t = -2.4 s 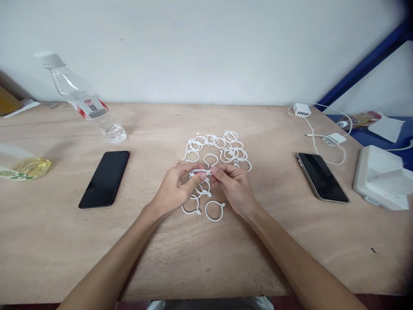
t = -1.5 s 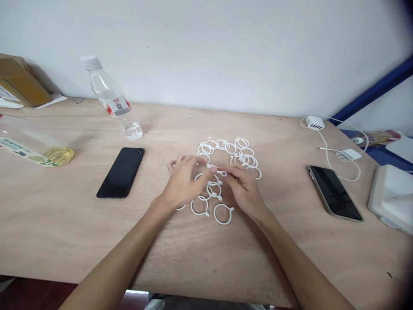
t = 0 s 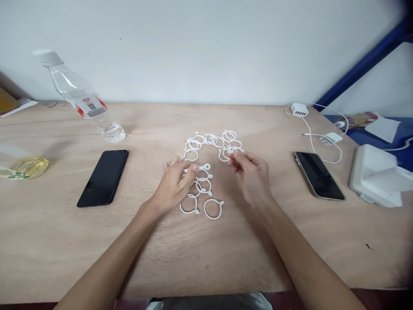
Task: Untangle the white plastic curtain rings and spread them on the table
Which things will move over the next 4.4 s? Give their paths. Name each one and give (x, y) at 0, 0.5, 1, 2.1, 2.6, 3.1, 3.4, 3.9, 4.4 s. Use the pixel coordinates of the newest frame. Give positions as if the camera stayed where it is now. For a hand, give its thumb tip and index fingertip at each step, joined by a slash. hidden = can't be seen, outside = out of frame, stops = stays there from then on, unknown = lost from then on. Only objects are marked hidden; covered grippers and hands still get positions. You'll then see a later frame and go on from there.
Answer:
white plastic curtain ring: (241, 164) (241, 164) (218, 169) (200, 171) (199, 175) (198, 179) (201, 184) hidden hidden
white plastic curtain ring: hidden hidden hidden (225, 155) (225, 155) (225, 155) (226, 154) (209, 156) (205, 165)
left hand: (199, 163)/(189, 181) (196, 162)/(191, 180) (197, 167)/(194, 177) (197, 171)/(197, 178) (205, 175)/(197, 183) (204, 177)/(194, 185) (205, 183)/(206, 177) (204, 176)/(204, 162) (205, 174)/(202, 163)
right hand: (233, 152)/(228, 160) (234, 165)/(236, 168) (222, 161)/(219, 156) (207, 168)/(205, 167) (208, 168)/(204, 171) (210, 167)/(204, 172) (227, 163)/(222, 157) (216, 167)/(209, 167) (212, 172)/(207, 173)

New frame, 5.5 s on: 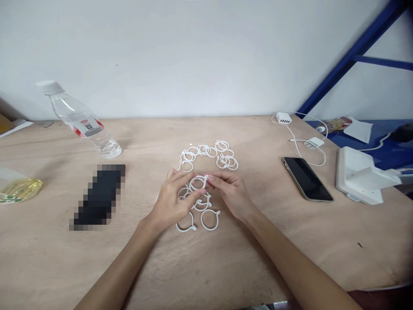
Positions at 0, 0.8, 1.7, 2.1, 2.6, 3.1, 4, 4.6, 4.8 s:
white plastic curtain ring: (223, 163) (222, 163) (201, 178) (199, 184) (200, 186) (193, 181) hidden hidden hidden
white plastic curtain ring: hidden hidden (231, 169) (231, 169) (231, 169) (231, 165) (200, 184) stops
left hand: (204, 189)/(201, 178) (200, 189)/(197, 181) (200, 183)/(203, 178) (202, 186)/(203, 180) (205, 187)/(207, 185) (199, 183)/(196, 175) (197, 180)/(201, 178) (204, 188)/(206, 186) (202, 184)/(201, 175)
right hand: (207, 177)/(205, 178) (225, 170)/(221, 163) (199, 191)/(195, 195) (210, 176)/(206, 174) (208, 176)/(208, 183) (224, 169)/(222, 168) (210, 179)/(206, 178) (209, 175)/(208, 179) (207, 177)/(206, 182)

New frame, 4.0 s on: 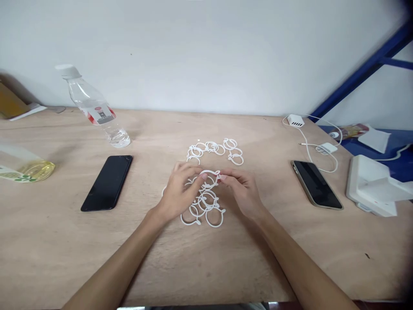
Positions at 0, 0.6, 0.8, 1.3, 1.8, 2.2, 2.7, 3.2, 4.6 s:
white plastic curtain ring: (208, 179) (209, 179) (207, 182) (208, 184) (206, 187) (199, 196) (199, 196) hidden hidden
white plastic curtain ring: (193, 161) (193, 161) (193, 161) (193, 161) (193, 161) (194, 163) (192, 165) (204, 177) (205, 178)
left hand: (206, 175)/(209, 174) (212, 184)/(215, 182) (211, 180)/(210, 171) (207, 183)/(202, 194) (182, 164)/(186, 163) (191, 172)/(189, 167) (187, 169)/(190, 166) (197, 172)/(200, 170) (210, 180)/(211, 182)
right hand: (219, 175)/(214, 174) (218, 171)/(216, 174) (217, 173)/(215, 177) (213, 176)/(214, 186) (212, 178)/(210, 185) (209, 184)/(207, 192) (214, 178)/(210, 179) (209, 183)/(205, 175) (216, 175)/(215, 181)

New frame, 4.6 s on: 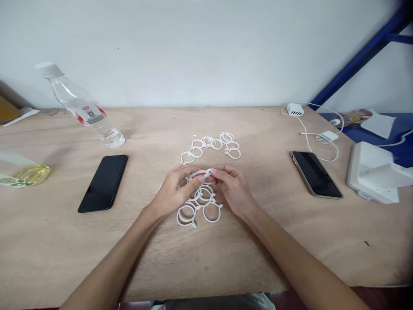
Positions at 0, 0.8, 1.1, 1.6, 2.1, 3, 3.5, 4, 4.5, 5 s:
white plastic curtain ring: (234, 153) (234, 153) (234, 153) (234, 157) (206, 168) (218, 166) (228, 165) (207, 173) (207, 174) (203, 176)
white plastic curtain ring: (233, 146) (233, 146) (233, 146) (233, 146) (206, 162) (218, 161) (233, 155) (242, 157) stops
left hand: (203, 175)/(206, 178) (202, 173)/(192, 189) (202, 177)/(191, 187) (205, 185)/(206, 176) (207, 178)/(202, 163) (198, 177)/(201, 178) (219, 164)/(220, 165) (206, 164)/(213, 176) (206, 182)/(210, 191) (206, 181)/(205, 187)
right hand: (209, 170)/(209, 176) (206, 172)/(206, 180) (214, 164)/(213, 169) (231, 161)/(228, 161) (214, 165)/(211, 171) (227, 163)/(228, 169) (238, 164)/(237, 168) (211, 171)/(208, 174) (203, 175)/(203, 181) (210, 169)/(208, 175)

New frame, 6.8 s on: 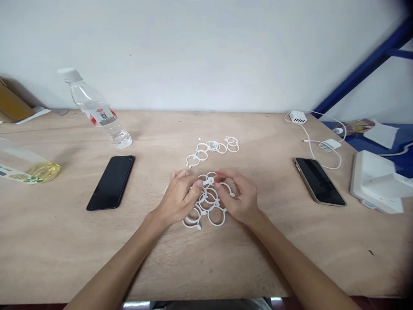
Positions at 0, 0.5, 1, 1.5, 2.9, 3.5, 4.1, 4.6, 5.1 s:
white plastic curtain ring: (193, 160) (193, 160) (193, 160) (194, 159) (206, 172) (202, 180) (202, 183) (201, 184) hidden
left hand: (204, 178)/(194, 197) (207, 182)/(193, 195) (202, 178)/(192, 192) (193, 166)/(187, 167) (204, 175)/(198, 173) (191, 178)/(194, 179) (205, 176)/(197, 193) (206, 178)/(195, 193) (202, 162)/(193, 165)
right hand: (216, 183)/(212, 176) (211, 179)/(208, 190) (211, 176)/(208, 187) (213, 181)/(208, 184) (210, 179)/(207, 175) (211, 177)/(210, 183) (211, 177)/(209, 184) (212, 177)/(212, 188) (210, 185)/(205, 192)

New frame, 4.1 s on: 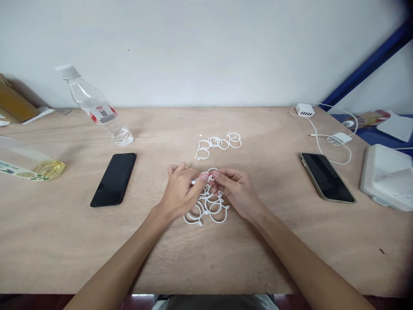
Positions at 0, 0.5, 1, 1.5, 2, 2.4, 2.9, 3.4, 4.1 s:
white plastic curtain ring: (203, 153) (203, 153) (205, 153) (201, 163) (211, 167) (208, 169) (211, 175) (210, 175) (200, 171)
left hand: (206, 172)/(198, 189) (207, 174)/(197, 189) (203, 158)/(195, 161) (193, 163)/(193, 161) (212, 171)/(207, 165) (211, 168)/(215, 166) (217, 174)/(222, 175) (215, 174)/(221, 173) (206, 169)/(207, 167)
right hand: (212, 173)/(210, 181) (213, 173)/(213, 184) (211, 181)/(207, 188) (222, 169)/(218, 161) (211, 177)/(209, 178) (215, 173)/(213, 170) (221, 167)/(215, 178) (219, 168)/(215, 176) (224, 159)/(219, 163)

